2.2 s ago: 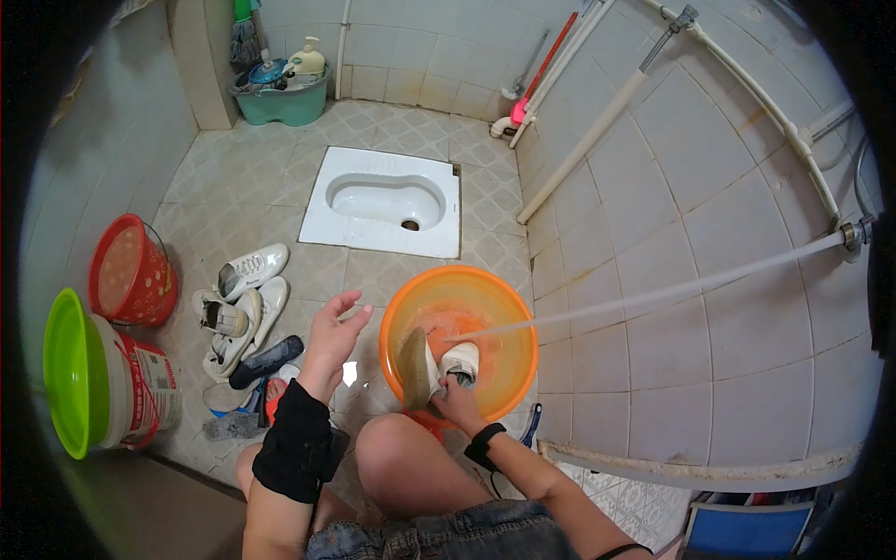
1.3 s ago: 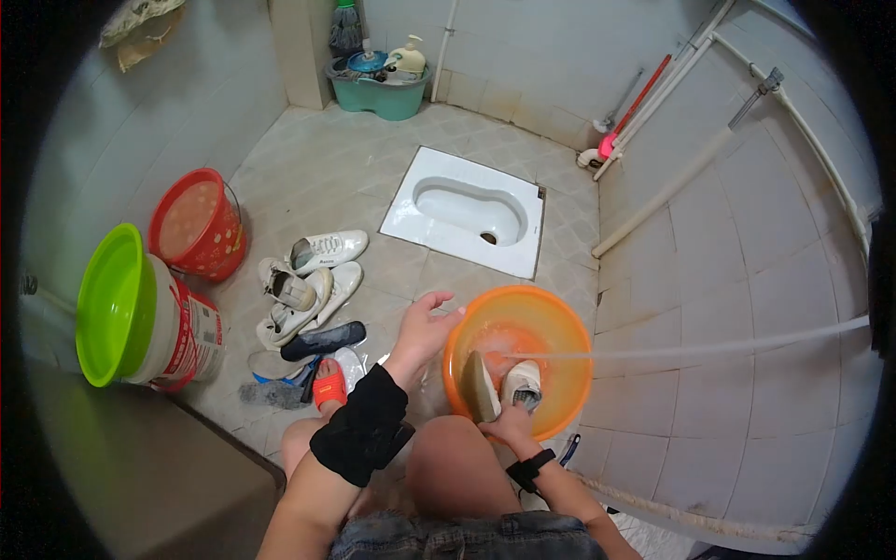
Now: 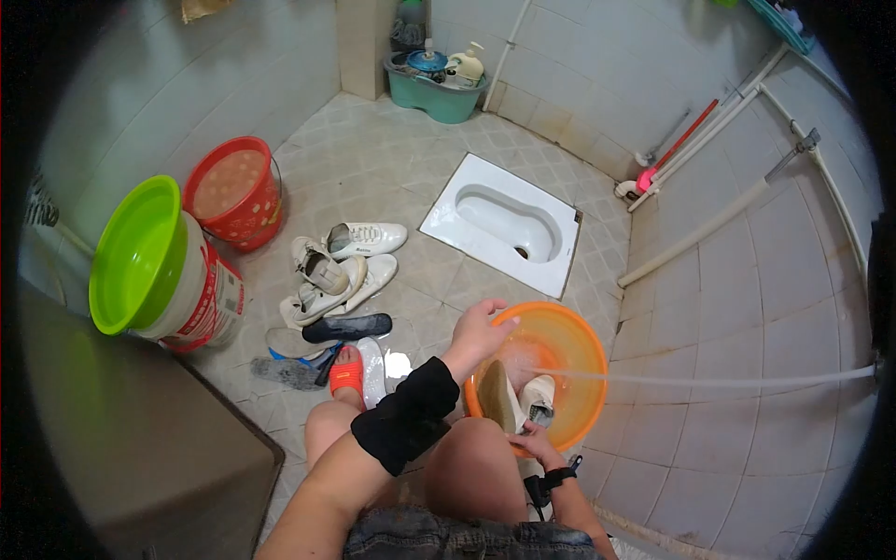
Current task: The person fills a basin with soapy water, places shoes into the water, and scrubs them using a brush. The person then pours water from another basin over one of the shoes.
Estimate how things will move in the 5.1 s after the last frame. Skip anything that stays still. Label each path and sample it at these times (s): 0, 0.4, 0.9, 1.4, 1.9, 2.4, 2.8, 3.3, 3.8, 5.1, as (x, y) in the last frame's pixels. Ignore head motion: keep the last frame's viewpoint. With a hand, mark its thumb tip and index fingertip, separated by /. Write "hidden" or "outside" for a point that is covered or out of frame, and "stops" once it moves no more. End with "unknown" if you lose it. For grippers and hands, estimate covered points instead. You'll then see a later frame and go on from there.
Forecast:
white sneaker with pale lining: (501, 398) (507, 401) (506, 405) (507, 405) (509, 404) (510, 406) (510, 406) (511, 405) (511, 401) (514, 417)
white sneaker with checkered insole: (538, 400) (544, 405) (542, 408) (542, 407) (544, 408) (547, 408) (547, 407) (548, 407) (548, 404) (552, 416)
right hand: (506, 436)/(510, 423) (507, 435)/(522, 426) (505, 440)/(519, 432) (507, 440)/(519, 433) (506, 441)/(519, 433) (507, 441)/(518, 431) (506, 441)/(516, 430) (506, 441)/(519, 432) (505, 440)/(519, 430) (513, 457)/(530, 434)

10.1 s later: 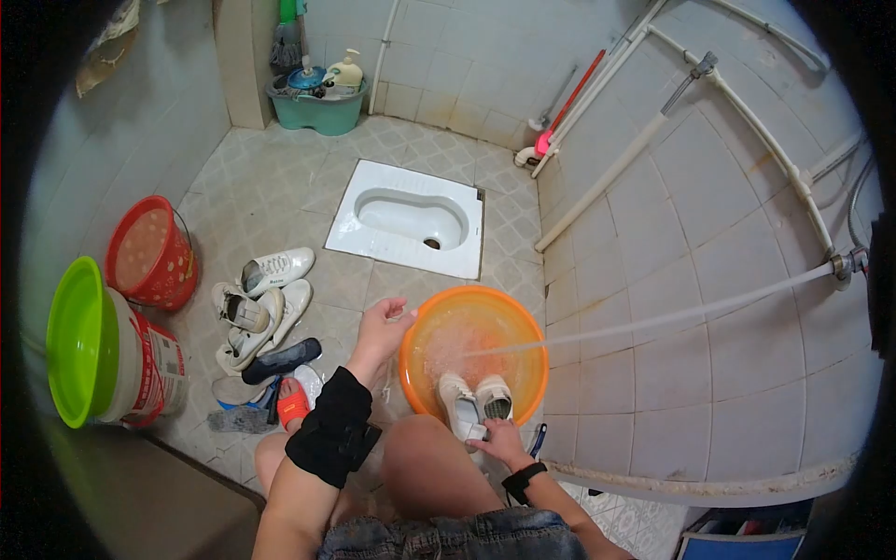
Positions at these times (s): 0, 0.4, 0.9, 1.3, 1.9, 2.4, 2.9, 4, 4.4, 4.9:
white sneaker with pale lining: (461, 406) (463, 410) (463, 406) (463, 405) (463, 404) (463, 403) (462, 402) (459, 398) (459, 390) (453, 364)
white sneaker with checkered insole: (494, 399) (498, 402) (497, 399) (498, 400) (496, 395) (496, 394) (496, 394) (494, 391) (494, 384) (496, 360)
right hand: (470, 443)/(486, 428) (473, 444)/(489, 430) (474, 443)/(489, 427) (474, 442)/(489, 427) (474, 439)/(489, 425) (473, 439)/(489, 425) (473, 438)/(489, 424) (492, 442)/(501, 419) (485, 440)/(493, 414) (465, 415)/(469, 394)

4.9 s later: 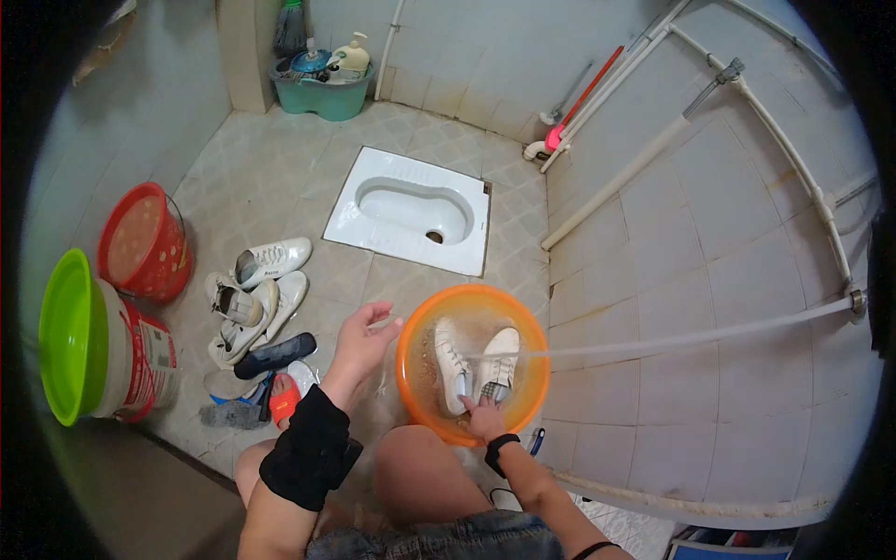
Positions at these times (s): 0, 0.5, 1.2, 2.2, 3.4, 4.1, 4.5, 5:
white sneaker with pale lining: (452, 367) (458, 380) (459, 416) (458, 408) stops
white sneaker with checkered insole: (497, 364) (495, 379) (494, 403) stops
right hand: (462, 420)/(467, 399) (476, 404)/(489, 407) (473, 464)/(487, 439) (469, 457)/(474, 428) stops

